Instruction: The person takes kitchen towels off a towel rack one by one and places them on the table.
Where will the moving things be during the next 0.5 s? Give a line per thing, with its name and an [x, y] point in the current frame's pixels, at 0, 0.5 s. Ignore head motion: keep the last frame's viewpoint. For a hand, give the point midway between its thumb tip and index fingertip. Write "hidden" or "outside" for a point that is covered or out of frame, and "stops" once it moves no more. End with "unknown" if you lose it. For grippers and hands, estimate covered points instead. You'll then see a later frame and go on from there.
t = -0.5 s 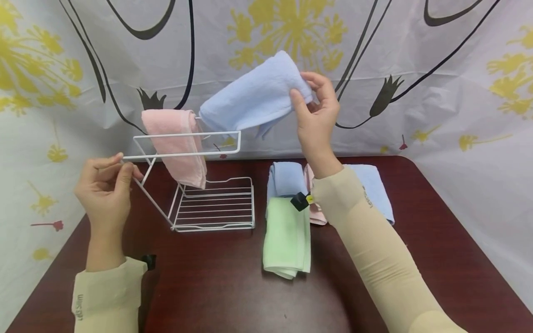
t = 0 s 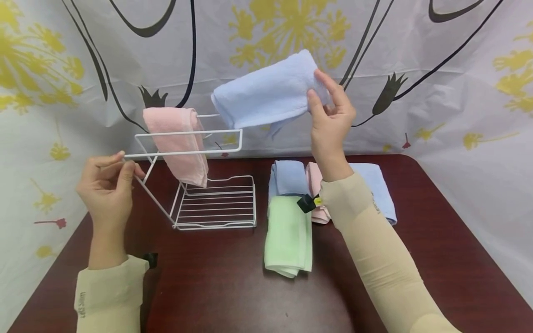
light blue towel: [266, 93] [282, 95]
right hand: [317, 81] [334, 84]

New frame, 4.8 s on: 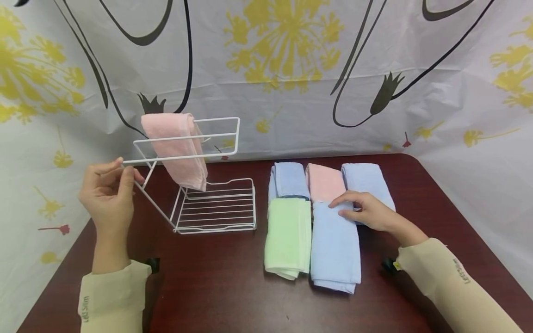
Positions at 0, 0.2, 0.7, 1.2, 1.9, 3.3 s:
right hand: [340, 209] [338, 210] [339, 208] [332, 189] [278, 145] [183, 115]

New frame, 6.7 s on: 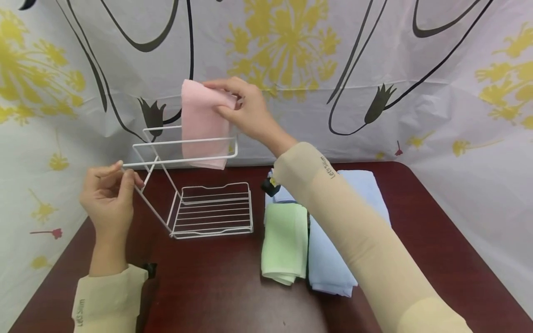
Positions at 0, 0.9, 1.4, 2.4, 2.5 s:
pink towel: [206, 124] [237, 106] [258, 98] [302, 127] [307, 132]
right hand: [214, 96] [263, 88] [295, 86] [335, 108] [339, 113]

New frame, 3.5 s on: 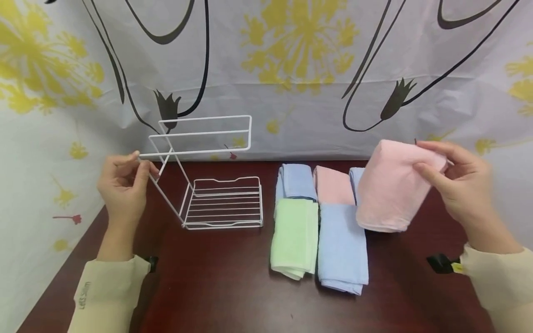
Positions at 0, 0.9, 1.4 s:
pink towel: [396, 185] [414, 259] [396, 256]
right hand: [423, 157] [420, 216] [400, 216]

